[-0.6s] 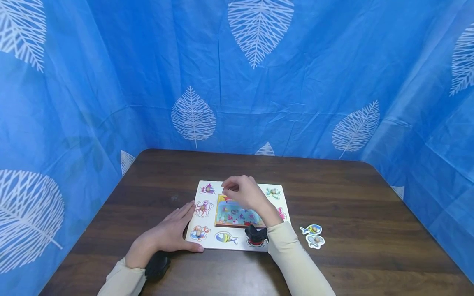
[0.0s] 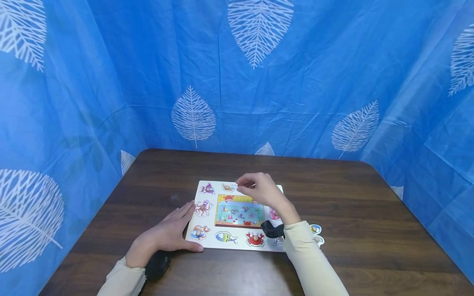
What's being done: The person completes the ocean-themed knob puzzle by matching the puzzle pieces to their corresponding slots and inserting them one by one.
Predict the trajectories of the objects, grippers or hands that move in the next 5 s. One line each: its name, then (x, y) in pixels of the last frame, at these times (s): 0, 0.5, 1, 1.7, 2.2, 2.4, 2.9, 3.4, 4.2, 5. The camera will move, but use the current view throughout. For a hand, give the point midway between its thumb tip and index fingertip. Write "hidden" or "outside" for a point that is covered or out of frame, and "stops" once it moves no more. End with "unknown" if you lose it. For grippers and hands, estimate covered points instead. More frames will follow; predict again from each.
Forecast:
blue and yellow striped fish puzzle piece: (315, 229) (315, 229) (315, 229) (315, 229) (315, 229) (312, 230) (309, 225) (304, 222) (299, 218) (295, 214)
right hand: (238, 188) (248, 189) (268, 194) (293, 209) (308, 222) (313, 226) (311, 227) (302, 221) (300, 220) (296, 215)

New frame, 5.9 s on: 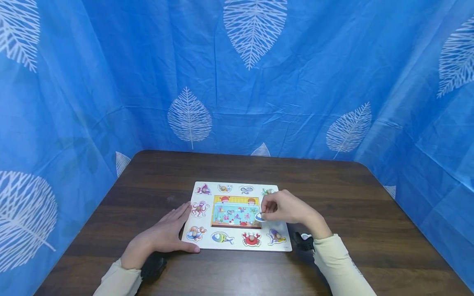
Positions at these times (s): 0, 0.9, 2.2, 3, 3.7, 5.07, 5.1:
blue and yellow striped fish puzzle piece: (263, 217) (234, 228) (220, 236) stops
right hand: (265, 218) (235, 228) (220, 239) (226, 228) (243, 226) (299, 227) (300, 228)

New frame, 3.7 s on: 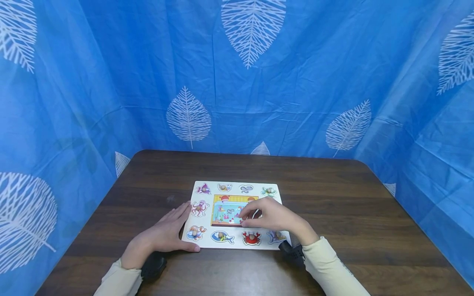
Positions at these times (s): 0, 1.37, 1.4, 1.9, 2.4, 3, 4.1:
gray clam shell puzzle piece: (311, 236) (311, 236) (311, 236) (312, 236) (308, 229) (302, 220) (291, 198)
right hand: (243, 225) (300, 226) (301, 226) (313, 234) (311, 231) (306, 224) (296, 199)

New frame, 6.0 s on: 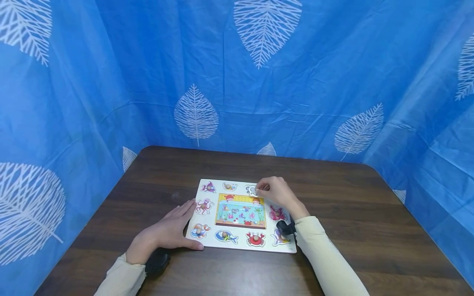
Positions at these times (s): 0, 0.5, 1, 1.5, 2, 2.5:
right hand: (257, 192) (254, 191) (253, 189) (253, 190) (254, 189) (269, 186)

